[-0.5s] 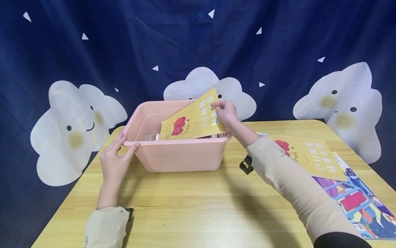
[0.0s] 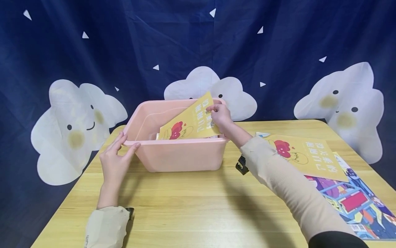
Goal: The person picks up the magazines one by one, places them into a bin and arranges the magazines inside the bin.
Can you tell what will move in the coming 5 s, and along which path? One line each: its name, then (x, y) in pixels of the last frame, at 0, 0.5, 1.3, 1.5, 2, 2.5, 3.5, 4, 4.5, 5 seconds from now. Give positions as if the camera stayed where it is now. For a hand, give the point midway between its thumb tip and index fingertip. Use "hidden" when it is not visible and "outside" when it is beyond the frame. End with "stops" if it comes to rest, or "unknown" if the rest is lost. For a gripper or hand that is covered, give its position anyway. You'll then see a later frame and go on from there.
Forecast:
yellow magazine with red heart: (190, 123) (190, 126) (187, 135) stops
right hand: (208, 111) (206, 116) (201, 109) (204, 112) (210, 115) (221, 113) (246, 125) (256, 130) (269, 133) (279, 136)

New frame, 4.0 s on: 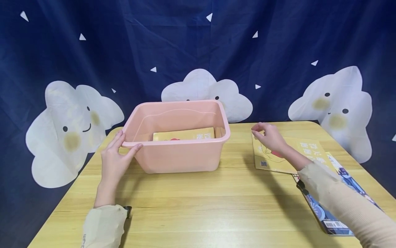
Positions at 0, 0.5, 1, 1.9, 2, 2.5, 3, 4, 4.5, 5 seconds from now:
right hand: (252, 131) (264, 134) (274, 136) (287, 144) (289, 145) (296, 148) (301, 152) unknown

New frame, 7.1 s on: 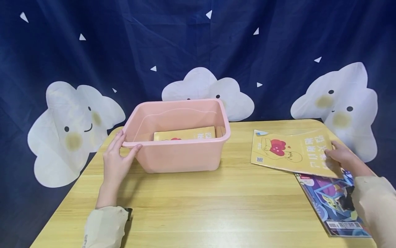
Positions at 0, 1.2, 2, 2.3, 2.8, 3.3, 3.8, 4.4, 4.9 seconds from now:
yellow magazine with red heart and blue corner: hidden (289, 138) (289, 129) (288, 126) (286, 123) (282, 120) (276, 120) (274, 122) (276, 116)

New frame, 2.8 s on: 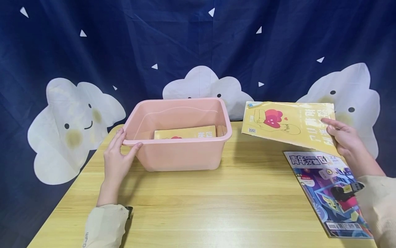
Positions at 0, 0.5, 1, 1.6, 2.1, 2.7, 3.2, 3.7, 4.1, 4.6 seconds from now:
yellow magazine with red heart and blue corner: (288, 123) (284, 120) (278, 121) (277, 121) (279, 116) (262, 113) (246, 112) (230, 115) (215, 115) (203, 116)
right hand: (325, 120) (322, 118) (315, 117) (316, 116) (318, 112) (300, 109) (281, 108) (263, 109) (247, 107) (233, 104)

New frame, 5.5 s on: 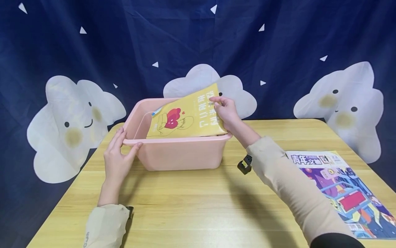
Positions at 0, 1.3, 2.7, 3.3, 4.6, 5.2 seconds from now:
yellow magazine with red heart and blue corner: (186, 117) (186, 133) stops
right hand: (211, 102) (213, 110) (242, 124) (257, 132) (284, 146) (295, 153)

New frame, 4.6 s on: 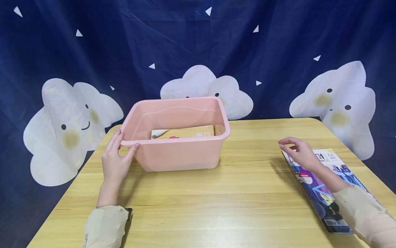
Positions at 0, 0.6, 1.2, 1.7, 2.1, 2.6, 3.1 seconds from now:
right hand: (280, 145) (291, 152) (299, 158) (305, 160) stops

